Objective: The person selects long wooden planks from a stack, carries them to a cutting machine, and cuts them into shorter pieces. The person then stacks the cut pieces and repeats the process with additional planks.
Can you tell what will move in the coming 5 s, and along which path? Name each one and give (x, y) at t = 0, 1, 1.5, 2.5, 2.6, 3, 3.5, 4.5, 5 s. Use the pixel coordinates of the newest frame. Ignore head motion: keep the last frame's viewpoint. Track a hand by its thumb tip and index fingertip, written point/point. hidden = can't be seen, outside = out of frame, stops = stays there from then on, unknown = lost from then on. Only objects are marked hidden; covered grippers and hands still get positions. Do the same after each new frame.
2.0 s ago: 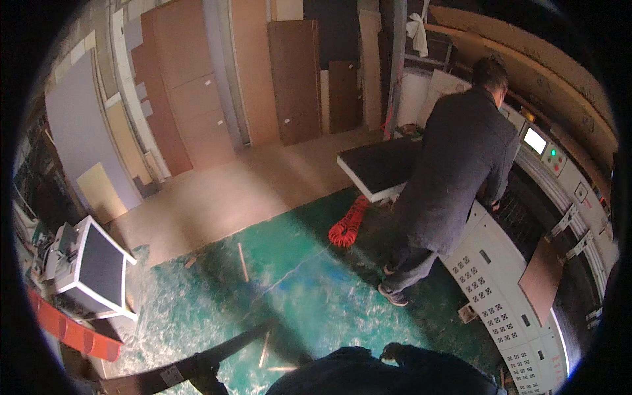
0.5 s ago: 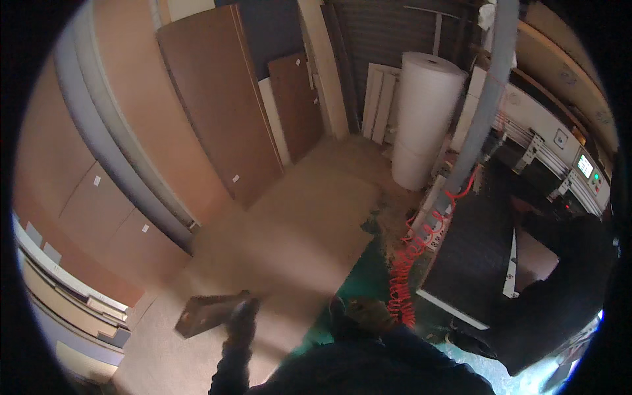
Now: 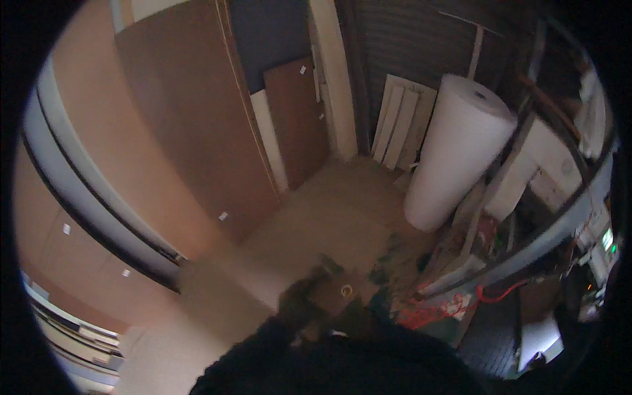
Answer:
narrow brown wooden plank: (338, 291) (358, 89) (336, 92) hidden hidden hidden hidden hidden hidden
left hand: (323, 299)/(318, 280) (247, 224)/(246, 229) (273, 219)/(272, 223) (290, 199)/(288, 213) (296, 202)/(294, 217) (306, 248)/(312, 259) (333, 260)/(340, 262) outside outside
right hand: (305, 308)/(314, 266) (351, 87)/(358, 81) (328, 93)/(333, 89) (280, 92)/(280, 86) (268, 111)/(265, 105) (247, 181)/(239, 183) (230, 260)/(227, 263) outside outside

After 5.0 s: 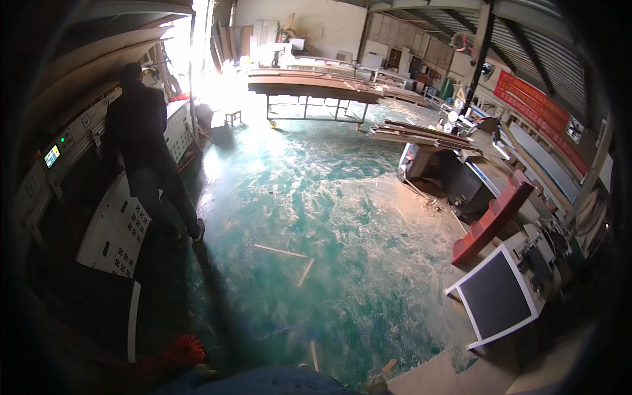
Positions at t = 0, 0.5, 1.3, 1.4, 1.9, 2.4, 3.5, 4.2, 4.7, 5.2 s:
left hand: (219, 373)/(214, 373) (251, 290)/(246, 294) (278, 209)/(272, 217) (279, 205)/(275, 213) (283, 143)/(279, 147) (276, 151)/(272, 156) (250, 130)/(249, 131) (268, 91)/(268, 92) (295, 80)/(295, 81) (303, 83)/(301, 82)
right hand: (365, 378)/(368, 378) (362, 296)/(364, 300) (369, 192)/(372, 195) (366, 179)/(368, 182) (339, 163)/(340, 167) (336, 149)/(338, 151) (296, 127)/(299, 130) (297, 115)/(299, 117) (305, 89)/(307, 89) (308, 77)/(309, 75)

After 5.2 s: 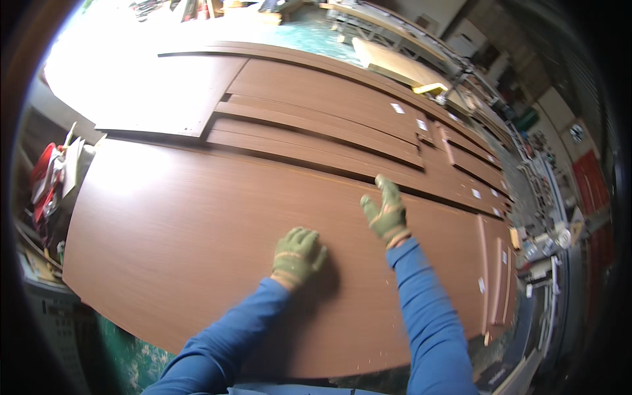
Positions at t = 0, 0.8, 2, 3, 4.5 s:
long brown plank with white label: (324, 129) (320, 184) (293, 220) (305, 240) outside
long brown plank with white label: (327, 118) (327, 118) (315, 140) (319, 235) outside
left hand: (322, 250)/(315, 234) (314, 237)/(299, 215) (310, 233)/(310, 240) (315, 227)/(315, 229) unknown
right hand: (364, 199)/(378, 179) (367, 230)/(362, 227) (359, 176)/(371, 160) (338, 292)/(355, 260) outside

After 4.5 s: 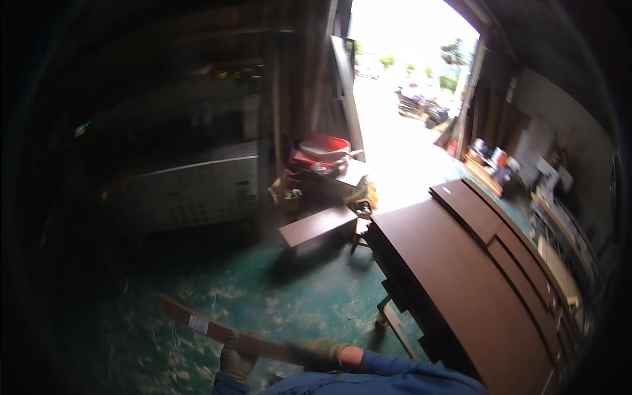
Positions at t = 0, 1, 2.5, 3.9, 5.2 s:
long brown plank with white label: (247, 347) (167, 228) (203, 176) stops
long brown plank with white label: (248, 342) (166, 219) (201, 165) (202, 161) (204, 161)
left hand: (231, 331)/(240, 331) (153, 208)/(161, 216) (205, 166)/(204, 175) (209, 159)/(208, 155) (210, 155)/(211, 153)
right hand: (304, 367)/(284, 339) (220, 264)/(221, 249) (195, 205)/(205, 207) (200, 185)/(205, 192) (203, 185)/(209, 191)

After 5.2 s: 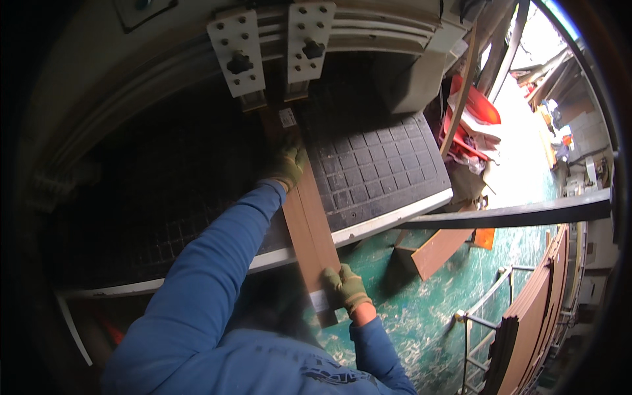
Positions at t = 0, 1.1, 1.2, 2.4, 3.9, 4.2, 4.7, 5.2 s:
left hand: (302, 151)/(298, 137) (308, 154)/(306, 140) (307, 153)/(306, 139) (304, 152)/(303, 140) (283, 239)/(281, 227) (319, 204)/(311, 176) (327, 201)/(321, 176) (323, 200)/(317, 175)
right hand: (326, 272)/(336, 270) (328, 220)/(346, 198) (320, 204)/(336, 175) (338, 258)/(351, 238) (324, 288)/(340, 269) (324, 278)/(341, 264) (324, 278)/(341, 262) (326, 263)/(334, 258)

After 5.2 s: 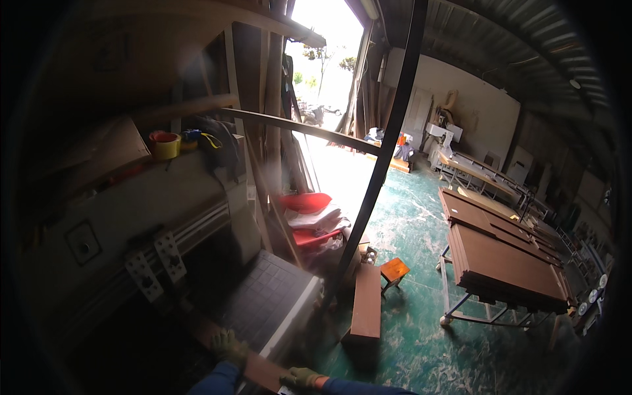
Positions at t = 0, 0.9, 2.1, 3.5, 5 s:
long brown plank with white label: (245, 364) (241, 364) (240, 365) (252, 367) (264, 374)
long brown plank with white label: (251, 357) (247, 358) (246, 358) (257, 360) (266, 369)
left hand: (245, 344)/(229, 331) (244, 344)/(227, 331) (244, 344)/(227, 331) (245, 364)/(227, 358) (307, 389)/(303, 387)
right hand: (281, 378)/(287, 374) (279, 377)/(285, 377) (279, 378)/(285, 377) outside outside

